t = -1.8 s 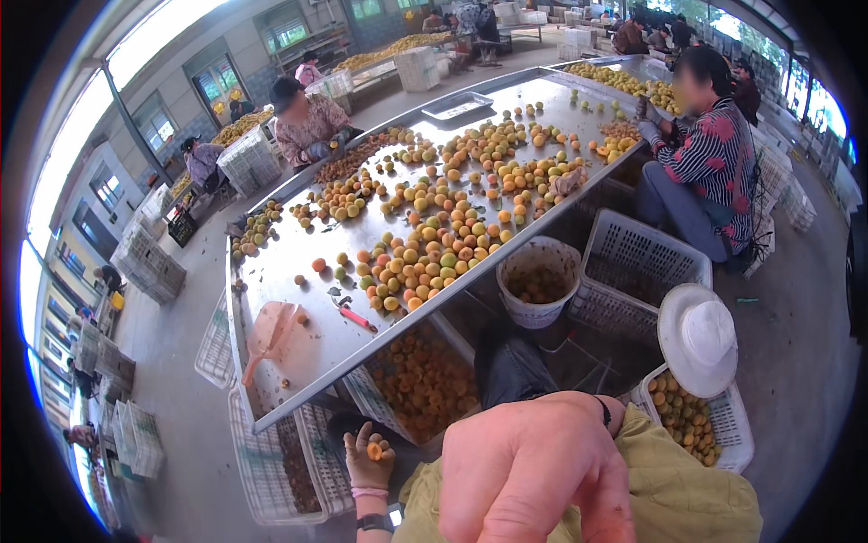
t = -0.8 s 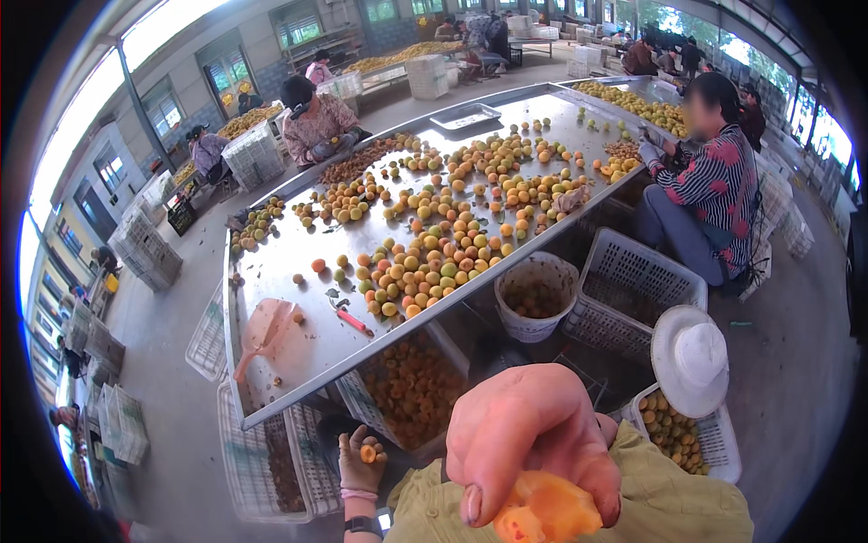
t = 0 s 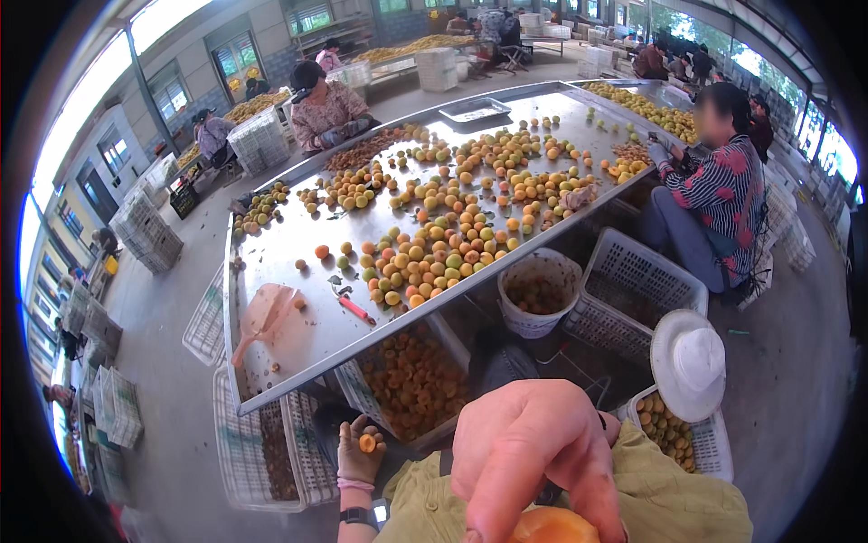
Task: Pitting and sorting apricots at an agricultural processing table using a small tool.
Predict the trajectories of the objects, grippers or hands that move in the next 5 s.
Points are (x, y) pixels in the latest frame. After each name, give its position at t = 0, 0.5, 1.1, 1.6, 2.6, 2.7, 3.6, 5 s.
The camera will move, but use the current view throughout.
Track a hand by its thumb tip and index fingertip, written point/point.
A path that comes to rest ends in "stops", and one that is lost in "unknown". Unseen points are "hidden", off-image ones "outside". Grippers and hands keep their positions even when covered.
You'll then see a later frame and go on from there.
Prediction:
bitten apricot piece: (553, 527) (530, 524) (521, 527) (510, 525) (511, 529) (512, 528) (514, 527) (565, 533)
right hand: (616, 538)/(469, 541) (603, 534)/(454, 527) (591, 540)/(452, 532) (577, 541)/(439, 522) outside/(445, 531) outside/(446, 530) outside/(444, 528) (608, 534)/outside

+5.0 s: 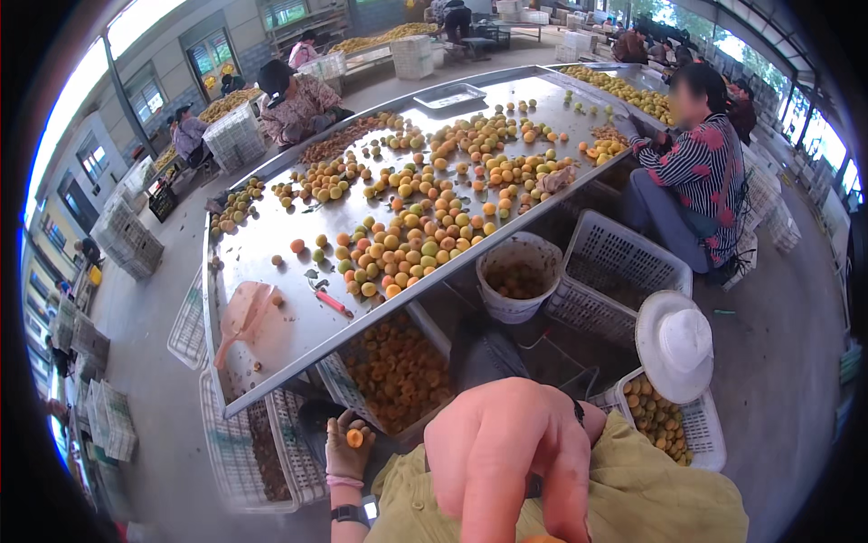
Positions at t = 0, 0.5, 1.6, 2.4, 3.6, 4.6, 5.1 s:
bitten apricot piece: (542, 540) hidden (519, 493) (471, 509) outside outside hidden
right hand: (592, 539)/outside outside (612, 489)/(440, 477) (556, 515)/(394, 489) outside outside outside

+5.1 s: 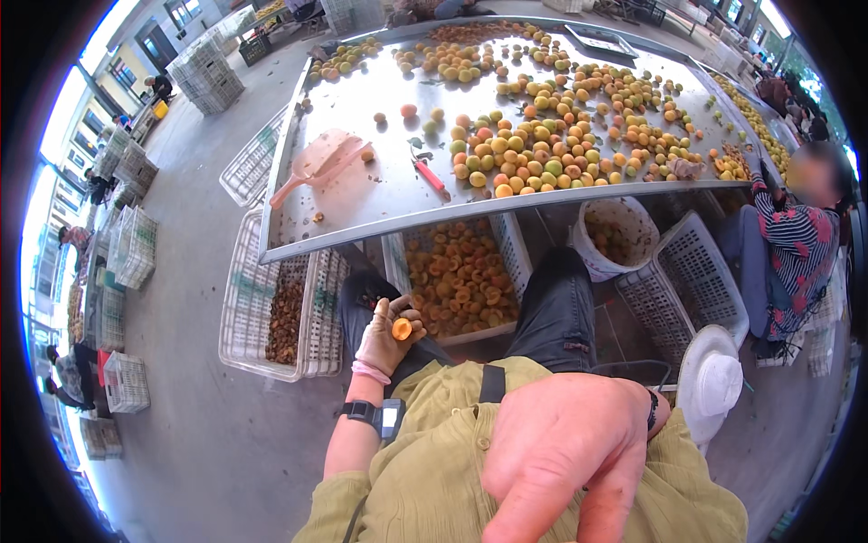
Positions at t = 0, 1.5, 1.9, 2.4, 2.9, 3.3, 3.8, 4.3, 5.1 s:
pitted apricot half: (401, 329) (457, 286) (475, 286) (508, 287) (507, 297) (501, 305) hidden hidden hidden
red-handled curved knife: (426, 172) (426, 172) (426, 172) (426, 172) (426, 172) (426, 172) (426, 172) (426, 172) (441, 152)
left hand: (381, 297)/(409, 299) (460, 297)/(458, 246) (447, 290)/(462, 263) (328, 299)/(367, 292) (335, 302)/(369, 297) (312, 296)/(345, 289) (329, 159)/(361, 154) (347, 143)/(360, 138) (371, 143)/(385, 142)
right hand: outside (454, 310)/(463, 264) (470, 309)/(477, 268) (503, 306)/(508, 272) (502, 316)/(506, 282) (497, 325)/(501, 293) (493, 262)/(497, 237) (444, 193)/(447, 178) (442, 169)/(448, 162)

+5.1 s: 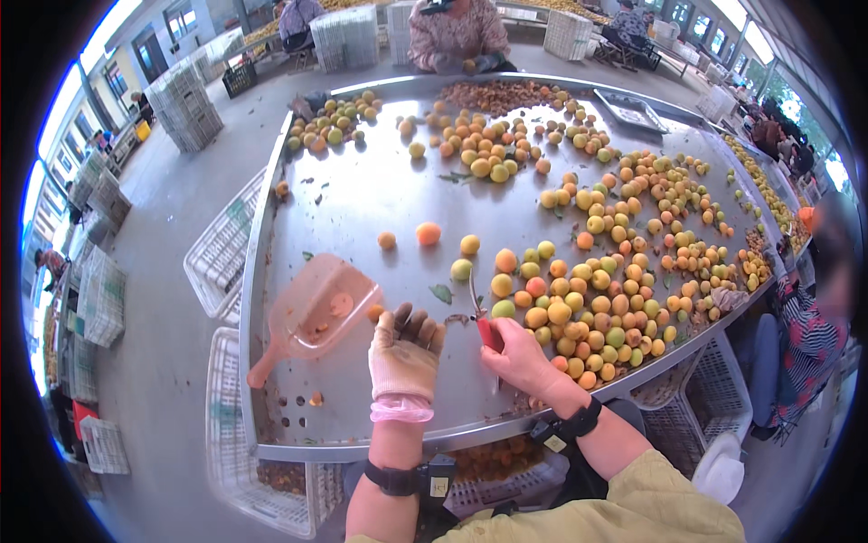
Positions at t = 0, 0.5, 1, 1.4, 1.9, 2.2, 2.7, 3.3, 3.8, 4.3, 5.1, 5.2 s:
red-handled curved knife: (483, 322) (547, 284) (592, 273) (577, 269) (559, 285) (521, 318) (516, 322) (519, 327) (509, 332) (500, 340) (530, 311) (529, 309)
yellow apricot: (559, 312) (559, 312) (559, 312) (559, 312) (545, 302) (495, 323) (453, 309) (459, 316) (455, 321) (459, 321) (463, 322) (468, 322)
left hand: (386, 312)/(406, 309) (405, 314)/(427, 312) (408, 312)/(431, 310) (409, 311)/(432, 309) (442, 311)/(463, 315) (485, 320)/(492, 314) (454, 312)/(444, 288) (469, 322)/(457, 288) (464, 327)/(452, 294) (468, 326)/(454, 299) (452, 320)/(453, 295) (459, 322)/(459, 296)
right hand: (484, 346)/(490, 331) (531, 298)/(530, 299) (573, 275)/(576, 295) (564, 284)/(566, 276) (542, 321)/(551, 289) (495, 346)/(509, 305) (511, 330)/(508, 338) (510, 334)/(522, 343) (501, 345)/(513, 352) (487, 353)/(500, 358) (499, 331)/(496, 325) (503, 326)/(497, 315)

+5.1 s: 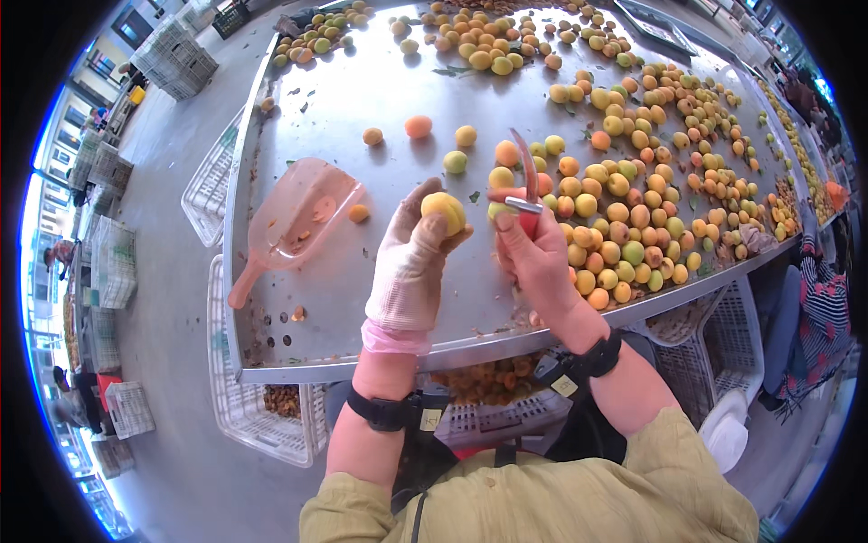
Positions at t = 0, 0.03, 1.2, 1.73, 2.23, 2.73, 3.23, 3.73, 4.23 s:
red-handled curved knife: (528, 204) (526, 202) (463, 254) (477, 241) (481, 246) (477, 247) (517, 217) (468, 239) (436, 231)
yellow apricot: (442, 213) (448, 214) (395, 242) (429, 214) (439, 210) (441, 213) (436, 206) (444, 229) hidden
left hand: (425, 210)/(435, 185) (434, 212)/(441, 186) (346, 202)/(405, 224) (428, 214)/(439, 198) (434, 213)/(449, 200) (435, 212)/(445, 204) (421, 209)/(439, 195) (424, 220)/(442, 220) (394, 224)/(411, 230)
right hand: (489, 228)/(488, 222) (493, 221)/(489, 210) (450, 270)/(477, 273) (461, 254)/(476, 267) (469, 261)/(476, 279) (464, 263)/(472, 262) (494, 226)/(482, 241) (446, 247)/(469, 224) (425, 252)/(448, 236)

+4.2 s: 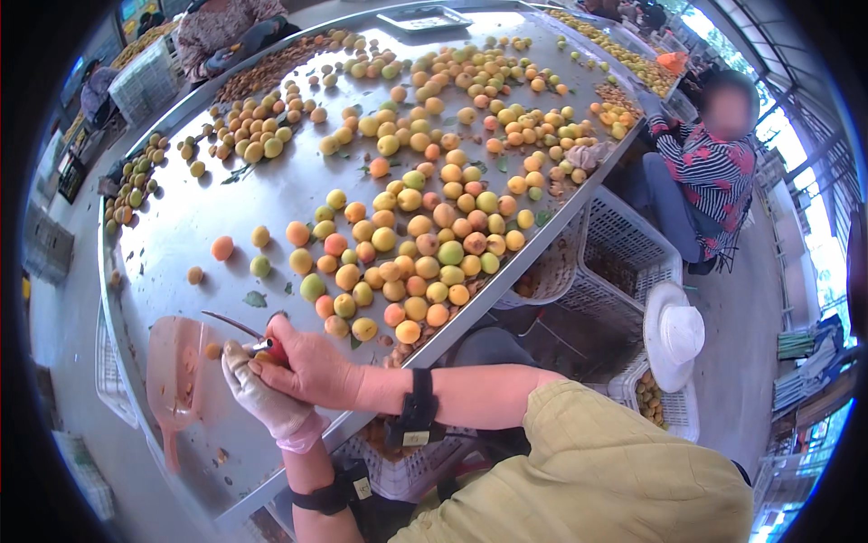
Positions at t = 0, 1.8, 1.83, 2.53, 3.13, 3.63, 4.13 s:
red-handled curved knife: (259, 343) (280, 331) (281, 326) (290, 316) (288, 344) (286, 345) (327, 234)
yellow apricot: hidden (274, 365) (273, 367) (273, 349) (273, 344) (276, 342) (296, 349)
left hand: (231, 353)/(246, 349) (229, 343)/(244, 348) (226, 344)/(241, 348) (238, 337)/(267, 316) (233, 342)/(277, 321) (228, 334)/(283, 316) (242, 320)/(299, 317)
right hand: (259, 366)/(272, 341) (268, 338)/(273, 363) (272, 336)/(277, 361) (284, 340)/(277, 324) (293, 354)/(278, 343) (294, 347)/(285, 333) (307, 243)/(311, 268)

